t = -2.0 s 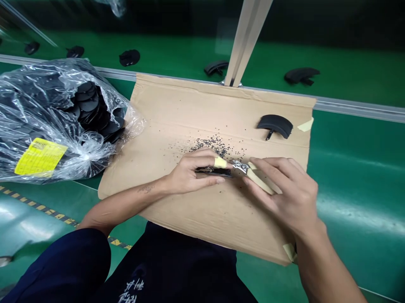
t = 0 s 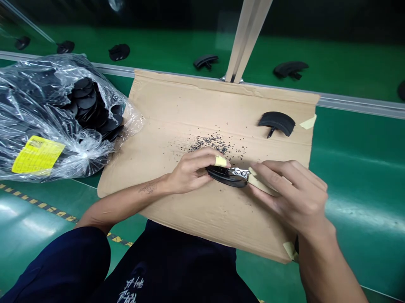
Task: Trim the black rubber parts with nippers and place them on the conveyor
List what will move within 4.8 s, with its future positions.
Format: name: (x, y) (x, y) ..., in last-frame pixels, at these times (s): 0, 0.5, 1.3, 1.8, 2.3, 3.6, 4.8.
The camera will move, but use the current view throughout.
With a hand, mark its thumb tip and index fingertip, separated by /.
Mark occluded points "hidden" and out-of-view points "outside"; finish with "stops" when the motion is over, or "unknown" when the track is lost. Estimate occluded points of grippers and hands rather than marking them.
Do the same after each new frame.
nippers with cream handles: (251, 178) (249, 179) (251, 171) (251, 171) (254, 178) (267, 168) (267, 168)
black curved rubber part: (225, 176) (226, 179) (223, 172) (213, 144) (173, 46) (136, 46) (136, 46)
black curved rubber part: (206, 61) (206, 61) (206, 61) (206, 61) (206, 61) (246, 204) (259, 180)
left hand: (221, 169)/(233, 166) (220, 170)/(232, 169) (219, 167)/(229, 162) (210, 144)/(199, 147) (169, 36)/(169, 31) (234, 175)/(243, 171) (231, 168)/(231, 154)
right hand: (249, 177)/(245, 165) (248, 180)/(242, 170) (250, 171)/(250, 159) (249, 173)/(249, 164) (250, 178)/(250, 171) (235, 199)/(226, 172) (254, 172)/(253, 172)

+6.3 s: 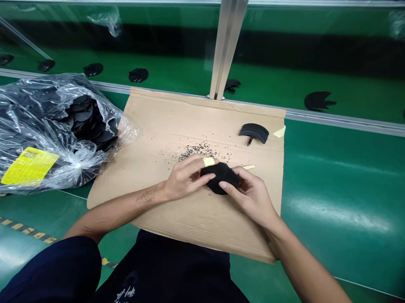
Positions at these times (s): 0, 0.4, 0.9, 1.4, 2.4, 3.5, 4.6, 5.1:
nippers with cream handles: (247, 167) (247, 167) (247, 167) (247, 167) (231, 176) (230, 173) (233, 172) (231, 174)
black curved rubber part: (223, 179) (222, 181) (217, 184) (218, 187) (203, 174) (202, 172) (211, 173) (211, 175)
flat black oval disc: (216, 172) (217, 177) (211, 182) (213, 186) (198, 173) (199, 172) (207, 173) (207, 174)
left hand: (215, 175)/(219, 160) (217, 177)/(220, 160) (218, 191)/(223, 174) (219, 193)/(223, 183) (213, 181)/(214, 168) (214, 182)/(217, 165) (206, 168)/(217, 161) (207, 171)/(218, 164)
right hand: (219, 181)/(221, 178) (220, 179)/(226, 187) (220, 186)/(216, 187) (218, 187)/(215, 190) (231, 183)/(226, 164) (228, 180)/(224, 163) (235, 175)/(233, 161) (233, 177)/(231, 167)

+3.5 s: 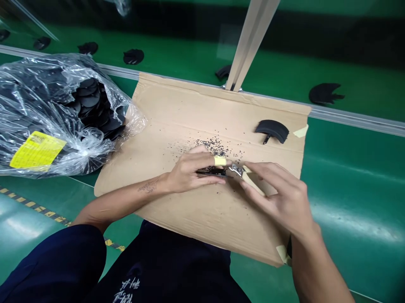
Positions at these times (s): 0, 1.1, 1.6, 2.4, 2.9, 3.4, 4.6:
nippers with cream handles: (246, 175) (249, 174) (246, 176) (251, 181) (252, 181) (252, 181) hidden
black curved rubber part: (212, 171) (223, 172) (224, 175) (183, 54) (181, 64) (178, 65) (156, 58)
black curved rubber part: (223, 73) (223, 73) (223, 73) (223, 73) (227, 61) (215, 68) (240, 169)
flat black oval disc: (210, 171) (218, 172) (219, 174) (183, 54) (181, 64) (178, 65) (156, 58)
left hand: (227, 184)/(232, 165) (219, 167)/(232, 161) (219, 170)/(234, 164) (183, 57)/(187, 54) (223, 68)/(219, 60) (177, 50)/(169, 43) (222, 175)/(230, 168)
right hand: (242, 182)/(240, 164) (250, 177)/(250, 162) (248, 179)/(247, 168) (242, 184)/(248, 173) (244, 178)/(250, 176) (245, 178)/(249, 176) (238, 181)/(235, 176)

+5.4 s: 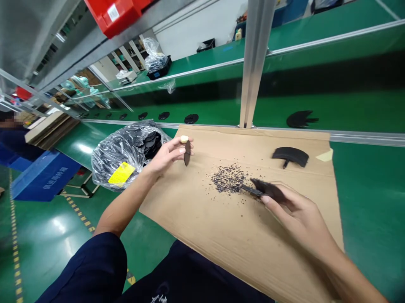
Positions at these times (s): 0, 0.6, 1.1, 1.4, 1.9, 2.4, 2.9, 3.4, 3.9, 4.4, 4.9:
black curved rubber part: (267, 190) (259, 203) (267, 201) (257, 210) (258, 207) (255, 207) (247, 208) (249, 212) (248, 211) (245, 210) (246, 208)
flat black oval disc: (187, 152) (239, 194) (232, 184) (246, 184) (246, 190) (246, 195) (239, 200) (241, 204) (241, 203) (238, 202) (240, 200)
left hand: (185, 146)/(190, 139) (247, 189)/(245, 184) (238, 182)/(236, 175) (239, 184)/(233, 180) (243, 192)/(248, 179) (247, 198)/(250, 183) (246, 206)/(252, 191) (243, 203)/(250, 195) (246, 208)/(250, 198) (240, 208)/(250, 199) (238, 200)/(251, 207)
right hand: (263, 193)/(255, 186) (269, 201)/(248, 189) (255, 192)/(262, 196) (246, 199)/(251, 199) (249, 198)/(255, 201) (250, 195)/(262, 209) (251, 206)/(243, 200) (254, 207)/(243, 199) (251, 208)/(243, 202) (253, 205)/(250, 199) (252, 204)/(250, 200)

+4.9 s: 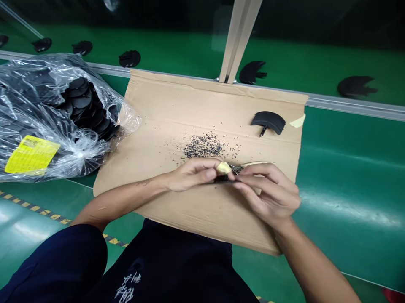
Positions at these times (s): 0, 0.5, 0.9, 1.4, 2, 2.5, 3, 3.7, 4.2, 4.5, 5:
nippers with cream handles: (244, 167) (242, 172) (249, 165) (240, 169) (245, 166) (248, 163) (220, 184) (244, 167) (242, 170) (243, 173) (250, 165)
black curved rubber part: (222, 178) (208, 158) (208, 160) (204, 160) (205, 162) (204, 159) (219, 162) (217, 165) (217, 168) stops
flat black oval disc: (220, 178) (205, 156) (205, 160) (202, 161) (203, 162) (202, 159) (215, 164) (212, 165) (213, 168) stops
left hand: (220, 183)/(233, 185) (215, 154)/(214, 147) (220, 168)/(218, 154) (221, 170)/(220, 159) (220, 172)/(221, 161) (219, 167)/(223, 149) (214, 160)/(220, 157) (213, 162)/(215, 161) (215, 165)/(214, 165) (216, 168)/(214, 170) (217, 171)/(216, 168)
right hand: (233, 179)/(232, 177) (243, 179)/(247, 162) (246, 172)/(242, 155) (236, 177)/(236, 158) (240, 173)/(241, 157) (243, 170)/(246, 152) (220, 184)/(222, 173) (240, 170)/(245, 153) (243, 172)/(243, 154) (242, 173)/(244, 161) (246, 170)/(245, 155)

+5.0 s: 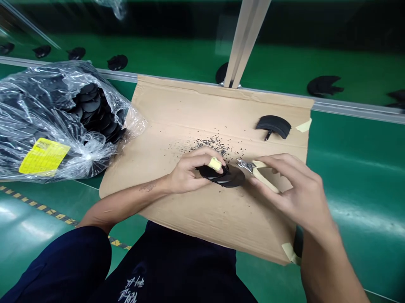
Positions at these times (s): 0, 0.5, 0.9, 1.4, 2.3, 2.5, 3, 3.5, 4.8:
nippers with cream handles: (255, 170) (255, 174) (259, 175) (256, 174) (300, 180) stops
black curved rubber part: (223, 175) (198, 70) (193, 47) (171, 54) stops
black curved rubber part: (221, 73) (221, 73) (221, 73) (218, 59) (239, 168) (241, 166) (239, 171) (239, 181) (236, 179)
flat black oval disc: (218, 175) (196, 70) (193, 47) (171, 54) stops
flat black oval disc: hidden hidden hidden hidden hidden hidden (124, 107) (225, 169) (221, 175)
left hand: (222, 176)/(221, 172) (191, 88)/(197, 87) (176, 62)/(184, 60) (221, 64)/(219, 53) (112, 124)/(109, 129) (112, 123)/(108, 124) (108, 104)/(109, 116) (226, 164)/(221, 153) (232, 183)/(233, 170)
right hand: (251, 174)/(251, 159) (245, 177)/(252, 165) (244, 174)/(248, 166) (246, 172)/(250, 168) (246, 172)/(243, 158) (244, 178)/(243, 157) (245, 183)/(239, 161) (246, 177)/(238, 178) (234, 180)/(232, 180)

